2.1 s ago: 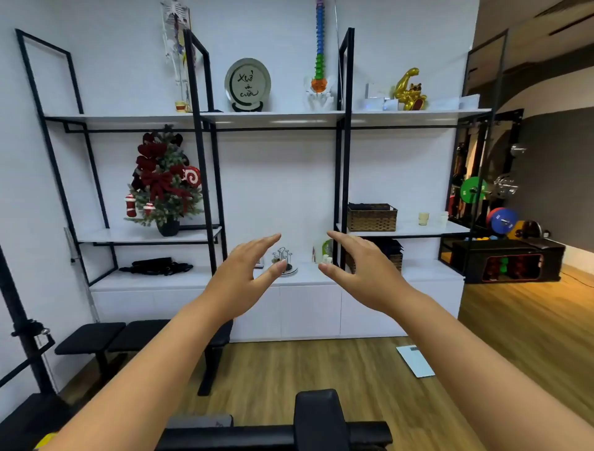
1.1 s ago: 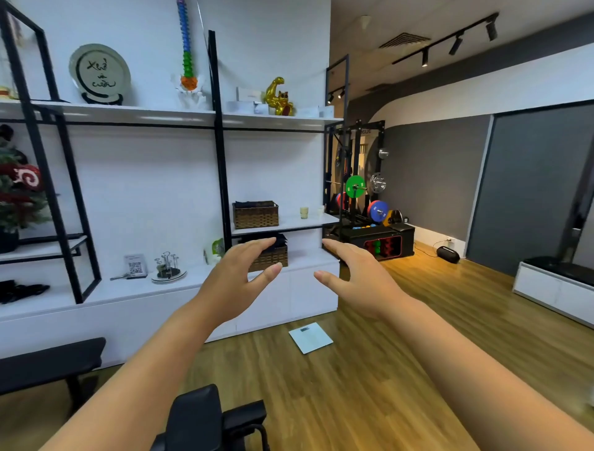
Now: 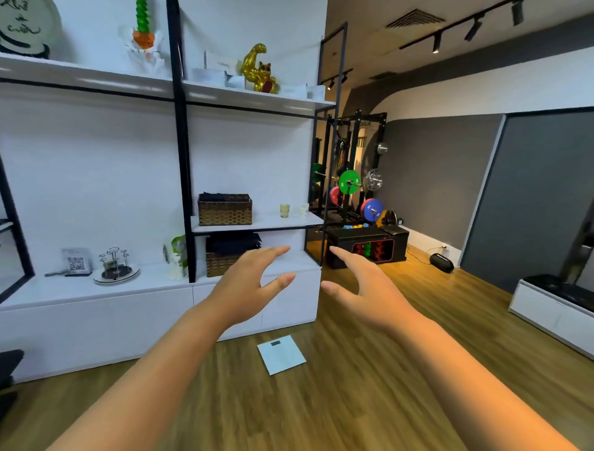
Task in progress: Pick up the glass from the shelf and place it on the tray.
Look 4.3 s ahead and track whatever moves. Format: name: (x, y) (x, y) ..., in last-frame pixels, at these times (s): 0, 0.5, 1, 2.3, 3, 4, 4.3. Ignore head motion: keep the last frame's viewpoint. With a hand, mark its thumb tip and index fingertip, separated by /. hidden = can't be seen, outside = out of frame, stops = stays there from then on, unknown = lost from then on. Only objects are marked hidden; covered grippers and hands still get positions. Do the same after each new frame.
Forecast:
left hand: (291, 270)/(287, 242) (301, 236)/(297, 223) (332, 221)/(324, 209) (294, 202)/(291, 197) (288, 196)/(284, 193) (276, 201)/(274, 198) (278, 206)/(275, 202)
right hand: (323, 280)/(332, 243) (332, 245)/(336, 223) (349, 227)/(349, 211) (307, 203)/(309, 195) (296, 199)/(297, 194) (284, 203)/(288, 199) (283, 208)/(291, 204)

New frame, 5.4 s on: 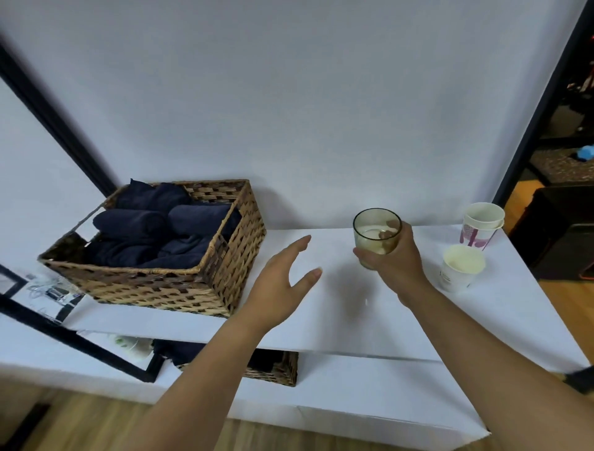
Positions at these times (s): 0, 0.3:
green-tinted drinking glass: (376, 235) (343, 214)
left hand: (318, 269)/(306, 237) (284, 263)/(269, 226)
right hand: (353, 251)/(384, 224) (321, 236)/(354, 198)

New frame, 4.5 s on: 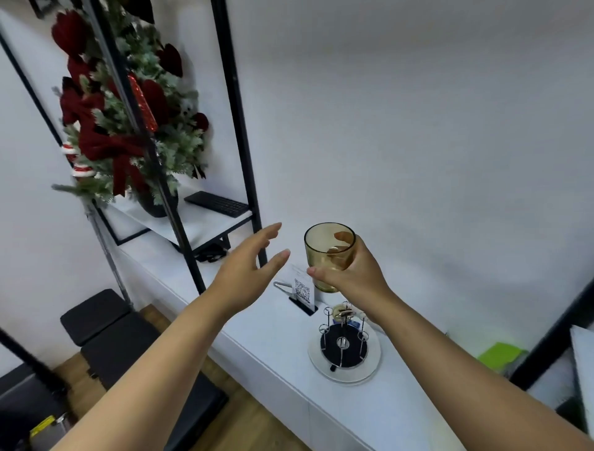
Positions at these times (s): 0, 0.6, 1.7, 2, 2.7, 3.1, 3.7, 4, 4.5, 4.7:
green-tinted drinking glass: (329, 254) (359, 246) (359, 256) (367, 278) (363, 329) (356, 343) (345, 355) (346, 354) (347, 359) (348, 359)
left hand: (288, 251)/(279, 223) (358, 235)/(345, 198) (364, 248)/(358, 227) (365, 274)/(360, 250) (329, 320)/(331, 301) (324, 333)/(329, 321) (328, 336)/(330, 325) stops
right hand: (308, 271)/(333, 238) (338, 253)/(362, 231) (372, 258)/(361, 259) (375, 277)/(366, 278) (351, 319)/(375, 310) (341, 337)/(361, 322) (334, 354)/(346, 334) (337, 355)/(347, 334) (341, 359)/(351, 338) (338, 358)/(352, 337)

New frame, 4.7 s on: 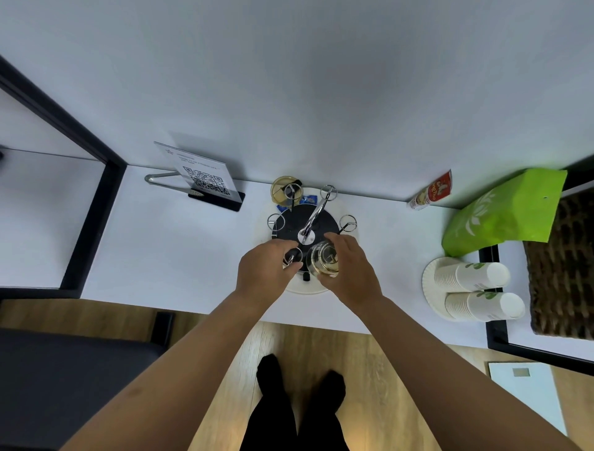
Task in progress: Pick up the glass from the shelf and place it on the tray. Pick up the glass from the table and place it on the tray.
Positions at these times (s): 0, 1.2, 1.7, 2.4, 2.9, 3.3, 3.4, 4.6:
green-tinted drinking glass: (323, 259) (332, 247) (331, 250) (339, 248) (339, 248) (339, 248) (339, 248) hidden
left hand: (300, 259)/(294, 238) (301, 278)/(293, 243) (296, 271)/(290, 245) (337, 296)/(316, 230) (462, 414)/(439, 262) unknown
right hand: (318, 277)/(327, 238) (323, 274)/(331, 229) (320, 275)/(332, 231) (353, 300)/(370, 230) (494, 379)/(543, 251) unknown

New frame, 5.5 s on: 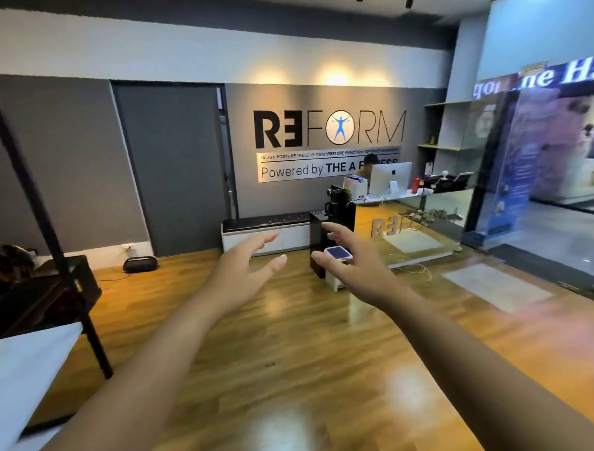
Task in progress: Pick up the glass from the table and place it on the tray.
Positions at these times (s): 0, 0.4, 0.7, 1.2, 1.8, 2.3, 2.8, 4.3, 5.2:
left hand: (284, 257)/(279, 229) (381, 227)/(377, 206) (436, 204)/(432, 186) (504, 194)/(504, 180) (571, 180)/(579, 169) outside outside outside outside
right hand: (314, 251)/(324, 218) (400, 222)/(406, 201) (457, 207)/(464, 189) (519, 200)/(532, 187) (593, 181)/outside outside outside outside outside

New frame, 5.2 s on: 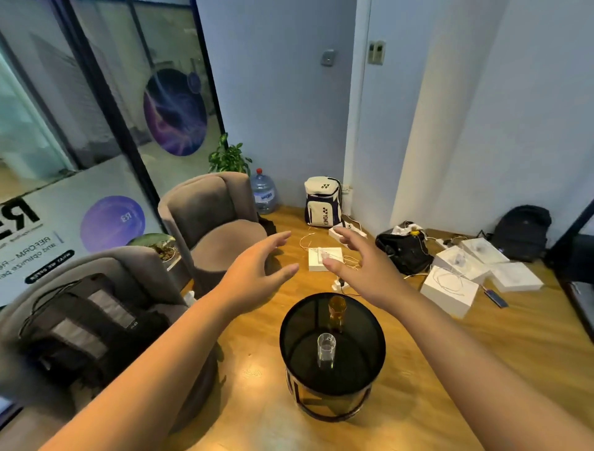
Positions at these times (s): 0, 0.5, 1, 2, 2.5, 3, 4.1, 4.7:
clear drinking glass: (326, 350) (326, 350) (326, 350) (326, 350) (326, 350) (330, 347) (428, 265) outside
left hand: (299, 265)/(291, 230) (325, 263)/(314, 231) (332, 290)/(327, 262) (329, 346)/(333, 320) (329, 358)/(338, 334) (331, 351)/(338, 331) (427, 261)/(442, 234) outside
right hand: (325, 256)/(334, 223) (347, 252)/(357, 226) (344, 276)/(354, 264) (336, 332)/(350, 327) (334, 350)/(349, 343) (334, 351)/(351, 343) (410, 267)/(442, 257) outside

